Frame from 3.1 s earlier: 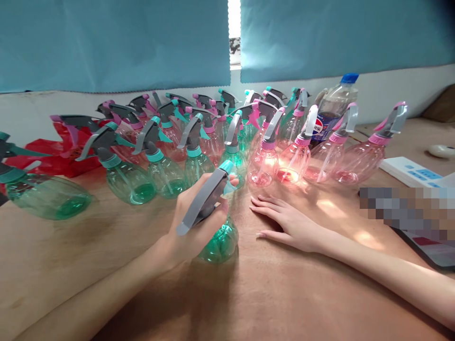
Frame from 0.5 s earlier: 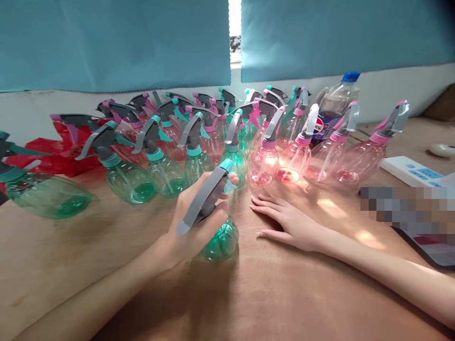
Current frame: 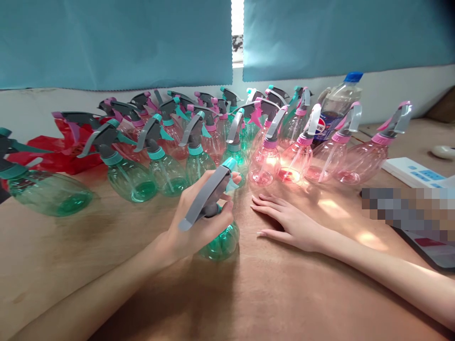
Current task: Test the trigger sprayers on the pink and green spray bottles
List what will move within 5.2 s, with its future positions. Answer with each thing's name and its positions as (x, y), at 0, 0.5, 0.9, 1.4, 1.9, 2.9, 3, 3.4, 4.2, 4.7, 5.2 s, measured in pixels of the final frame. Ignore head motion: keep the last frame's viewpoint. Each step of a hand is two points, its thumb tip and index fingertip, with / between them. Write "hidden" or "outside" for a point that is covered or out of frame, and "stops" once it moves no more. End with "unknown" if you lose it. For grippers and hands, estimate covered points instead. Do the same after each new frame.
green spray bottle with grey trigger: (215, 217) (215, 218) (215, 217) (216, 216) (216, 216) (218, 217) (218, 217) (218, 218) (146, 235) (60, 220) (80, 194)
right hand: (260, 237)/(249, 207) (260, 237)/(249, 207) (259, 236)/(249, 207) (260, 236)/(250, 207) (260, 236)/(250, 207) (260, 236)/(249, 207) (259, 236)/(249, 207) (260, 235)/(249, 209) (216, 215)/(214, 205) (115, 209)/(121, 176) (108, 199)/(132, 167)

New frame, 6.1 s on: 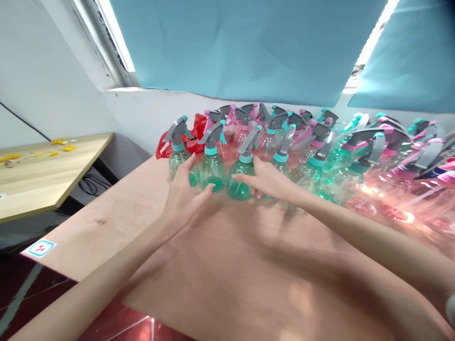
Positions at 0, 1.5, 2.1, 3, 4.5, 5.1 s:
green spray bottle with grey trigger: (242, 170) (374, 216) (373, 213) (372, 211) (373, 210) (376, 211)
left hand: (213, 184)/(199, 156) (402, 208)/(413, 189) (395, 204)/(402, 201) (402, 201)/(413, 182) (396, 206)/(413, 186) (395, 207)/(405, 196)
right hand: (233, 177)/(244, 166) (382, 265)/(354, 222) (375, 261)/(349, 222) (374, 254)/(350, 223) stops

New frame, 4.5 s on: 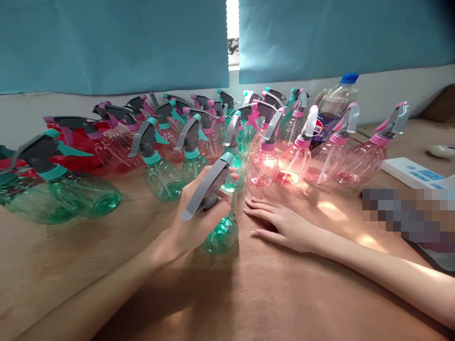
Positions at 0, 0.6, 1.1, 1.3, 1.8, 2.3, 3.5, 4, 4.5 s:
left hand: (227, 203)/(238, 178) (227, 203)/(227, 192) (228, 201)/(232, 189) (228, 199)/(239, 178) (229, 198)/(237, 177) (228, 199)/(240, 175) (227, 202)/(228, 191) (227, 202)/(227, 193) (230, 197)/(235, 176)

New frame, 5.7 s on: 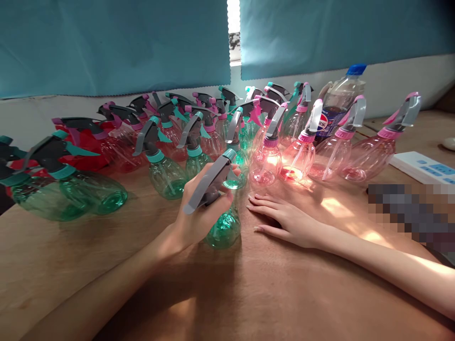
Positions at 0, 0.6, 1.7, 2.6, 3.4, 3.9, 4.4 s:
left hand: (230, 192)/(237, 173) (232, 195)/(237, 175) (226, 197)/(221, 192) (231, 193)/(236, 173) (231, 193)/(235, 174) (231, 193)/(238, 172) (229, 194)/(236, 175)

